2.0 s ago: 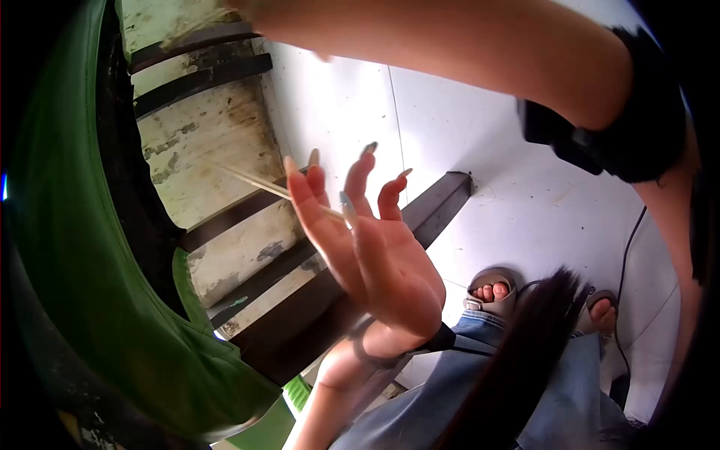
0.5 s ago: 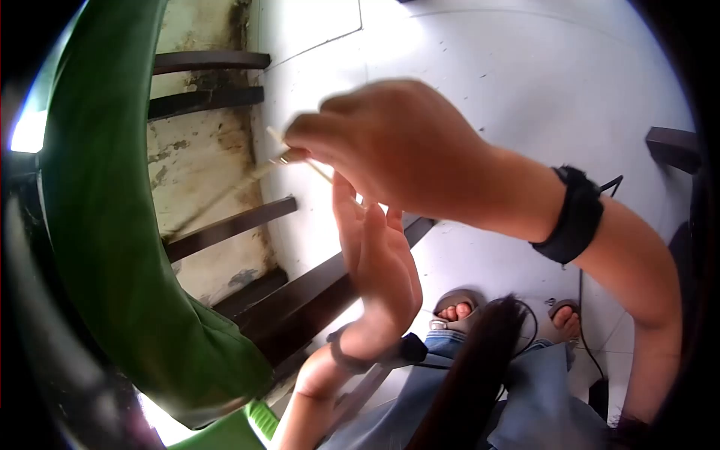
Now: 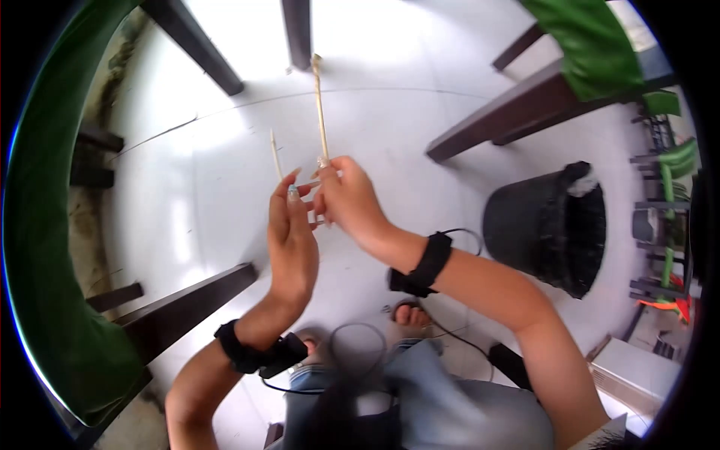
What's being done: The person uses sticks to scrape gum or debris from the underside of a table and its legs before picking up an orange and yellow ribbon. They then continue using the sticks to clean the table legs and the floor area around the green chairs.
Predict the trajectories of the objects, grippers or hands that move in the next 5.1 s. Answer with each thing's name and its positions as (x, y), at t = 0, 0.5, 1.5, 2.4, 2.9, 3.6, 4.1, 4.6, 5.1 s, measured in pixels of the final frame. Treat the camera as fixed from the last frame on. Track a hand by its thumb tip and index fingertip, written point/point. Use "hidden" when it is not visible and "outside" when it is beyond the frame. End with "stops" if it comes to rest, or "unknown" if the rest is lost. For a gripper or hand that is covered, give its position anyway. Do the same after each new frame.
clean wooden chopstick: (277, 160) (433, 2) (367, 71) (436, 33) (434, 103) (421, 217) (512, 77) (506, 87) (451, 14)
wooden chopstick with debris-coated tip: (319, 109) (527, 56) (391, 124) (619, 194) (557, 167) (532, 66) (546, 86) (543, 81) (546, 92)
green padded chair: (585, 47) (585, 47) (585, 47) outside outside outside stops
left hand: (295, 196)/(300, 176) (413, 39)/(403, 26) (371, 124)/(383, 135) (438, 60)/(446, 70) (263, 105)/(275, 94) (382, 266)/(388, 258) (490, 117)/(488, 119) (479, 104)/(476, 108) (443, 48)/(433, 54)
right hand: (323, 166)/(321, 176) (497, 73)/(475, 75) (415, 228)/(398, 238) (584, 253)/(562, 252) (539, 227)/(519, 226) (536, 123)/(529, 122) (540, 127)/(534, 128) (529, 126)/(524, 125) (533, 119)/(525, 121)

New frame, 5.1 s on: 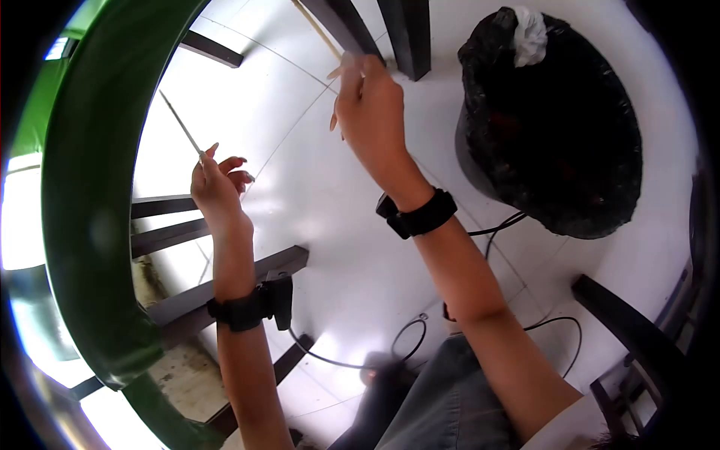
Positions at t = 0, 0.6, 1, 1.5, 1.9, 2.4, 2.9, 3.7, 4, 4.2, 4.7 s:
clean wooden chopstick: (181, 123) (173, 69) (170, 81) (167, 94) (161, 59) (186, 53) (178, 101) (207, 108) (195, 159) (248, 213) (206, 251)
wooden chopstick with debris-coated tip: (317, 27) (248, 59) (222, 27) (248, 44) (182, 37) (188, 66) (174, 61) hidden hidden hidden (230, 166)
left hand: (205, 155)/(221, 146) (188, 78)/(193, 77) (208, 54)/(217, 51) (178, 103)/(186, 102) (170, 75)/(176, 71) (191, 83)/(197, 76) (193, 119)/(200, 112) (225, 117)/(230, 108) (228, 174)/(231, 161) (257, 222)/(261, 209) (252, 303)/(250, 281)
right hand: (340, 73)/(339, 84) (264, 66)/(274, 70) (235, 43)/(242, 49) (249, 69)/(257, 63) (198, 57)/(204, 51) (209, 79)/(217, 75) (209, 52)/(210, 48) (244, 11)/(251, 20) (162, 113)/(167, 103) (161, 195)/(167, 193) (274, 195)/(278, 202)

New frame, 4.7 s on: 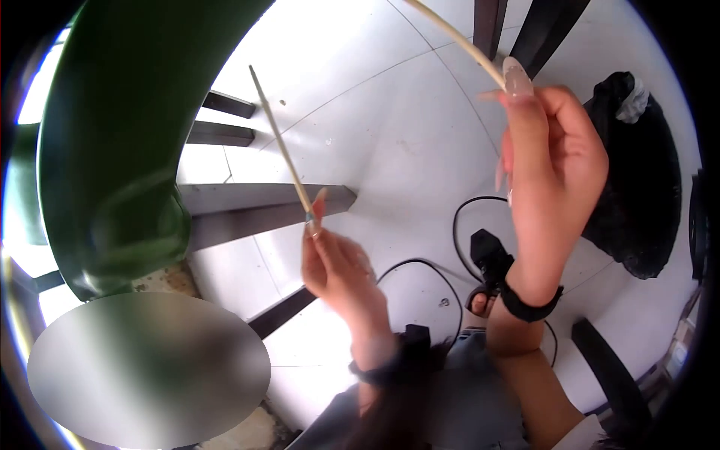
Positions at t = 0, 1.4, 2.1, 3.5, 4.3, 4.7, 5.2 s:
clean wooden chopstick: (280, 141) (331, 163) (432, 199) (585, 182) hidden hidden hidden
wooden chopstick with debris-coated tip: (456, 34) (388, 140) (455, 96) hidden hidden hidden hidden
left hand: (316, 227)/(319, 199) (334, 258)/(341, 243) (383, 255)/(389, 250) (372, 313)/(411, 291) unknown
right hand: (499, 91)/(486, 104) (487, 196)/(493, 209) (535, 166)/(523, 204) unknown

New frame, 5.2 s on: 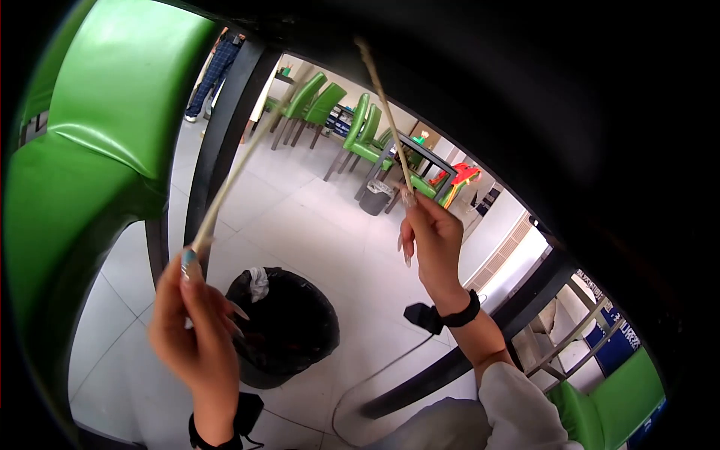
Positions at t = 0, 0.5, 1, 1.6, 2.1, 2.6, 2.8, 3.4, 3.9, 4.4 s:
clean wooden chopstick: (248, 152) (195, 125) (221, 141) (225, 129) (189, 133) (145, 207) (142, 242) (186, 318) (161, 368) (175, 445)
wooden chopstick with debris-coated tip: (387, 115) (300, 86) (321, 113) (277, 153) (301, 131) (223, 168) (202, 208) (233, 283) (233, 355) (183, 404)
left hand: (186, 272)/(195, 249) (136, 244)/(146, 217) (180, 198)/(178, 184) (184, 172)/(180, 161) (142, 235)/(145, 213) (119, 339)/(122, 312) (126, 355)/(132, 338) (169, 385)/(180, 379) (149, 433)/(156, 427) outside
right hand: (412, 207)/(400, 194) (348, 166)/(339, 150) (354, 178)/(342, 172) (326, 201)/(313, 205) (354, 201)/(335, 205) (312, 240)/(296, 241) (297, 258)/(286, 255) (304, 274)/(300, 275) (265, 286)/(264, 293) (193, 337)/(196, 341)

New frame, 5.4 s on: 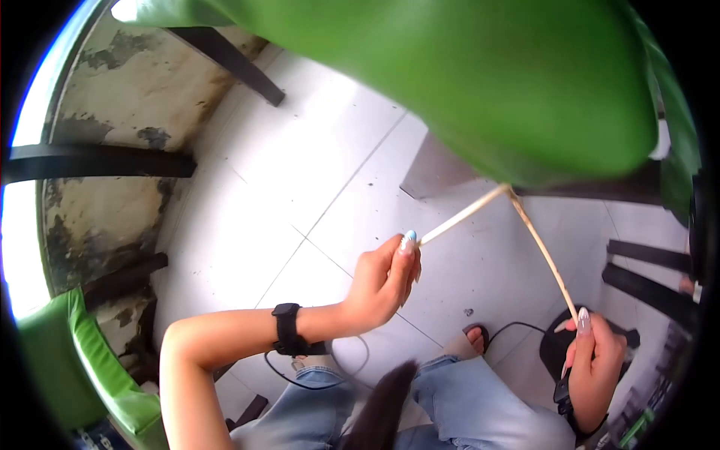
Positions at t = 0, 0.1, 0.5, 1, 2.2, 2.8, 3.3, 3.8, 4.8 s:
clean wooden chopstick: (464, 214) (518, 197) (506, 207) (394, 266) (315, 433) outside hidden (109, 439) hidden
wooden chopstick with debris-coated tip: (543, 250) (541, 245) (582, 299) (456, 250) (458, 439) (283, 354) (159, 448) (81, 419) hidden
left hand: (412, 246)/(414, 273) (415, 249)/(418, 270) (470, 264)/(471, 274) (377, 316)/(382, 318) (324, 440)/(341, 431) outside/(187, 448) outside outside unknown
right hand: (587, 314)/(571, 335) (590, 324)/(574, 341) (566, 370)/(554, 375) (439, 304)/(435, 310) (408, 429)/(408, 419) (297, 380)/(302, 374) outside outside unknown

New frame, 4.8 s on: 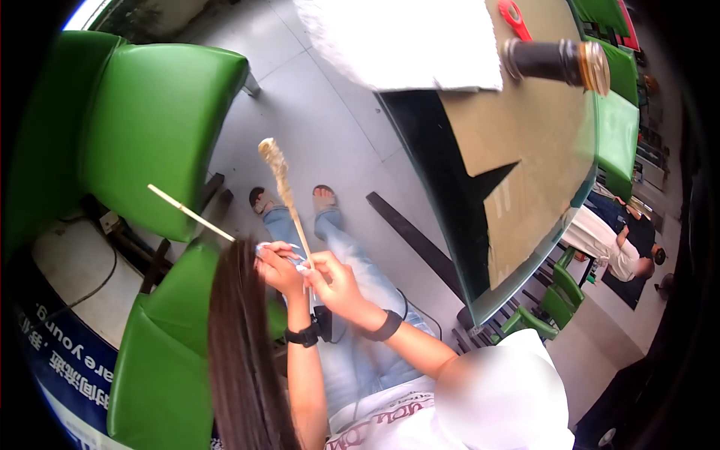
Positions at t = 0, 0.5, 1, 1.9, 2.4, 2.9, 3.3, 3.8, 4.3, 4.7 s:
clean wooden chopstick: (193, 214) (329, 255) (386, 294) (414, 250) (425, 231) (445, 220) (437, 250) (428, 279) (386, 298) (384, 319)
wooden chopstick with debris-coated tip: (288, 200) (438, 306) (417, 369) (462, 268) (482, 275) (463, 267) (468, 263) (474, 279) (455, 288) (443, 297)
left hand: (261, 246)/(270, 245) (347, 315)/(354, 315) (404, 322)/(405, 321) (406, 289)/(406, 281) (395, 281)/(393, 276) (408, 288)/(404, 290) (384, 277)/(382, 272) (417, 312)/(415, 307) (395, 323)/(392, 320) (406, 329)/(402, 329)
right hand: (306, 270)/(306, 264) (400, 333)/(396, 331) (418, 354)/(422, 352) (473, 288)/(471, 286) (491, 276)/(489, 273) (476, 273)/(472, 274) (472, 286)/(466, 291) (463, 302)/(456, 304) (440, 311)/(438, 311) (435, 321)/(438, 320)

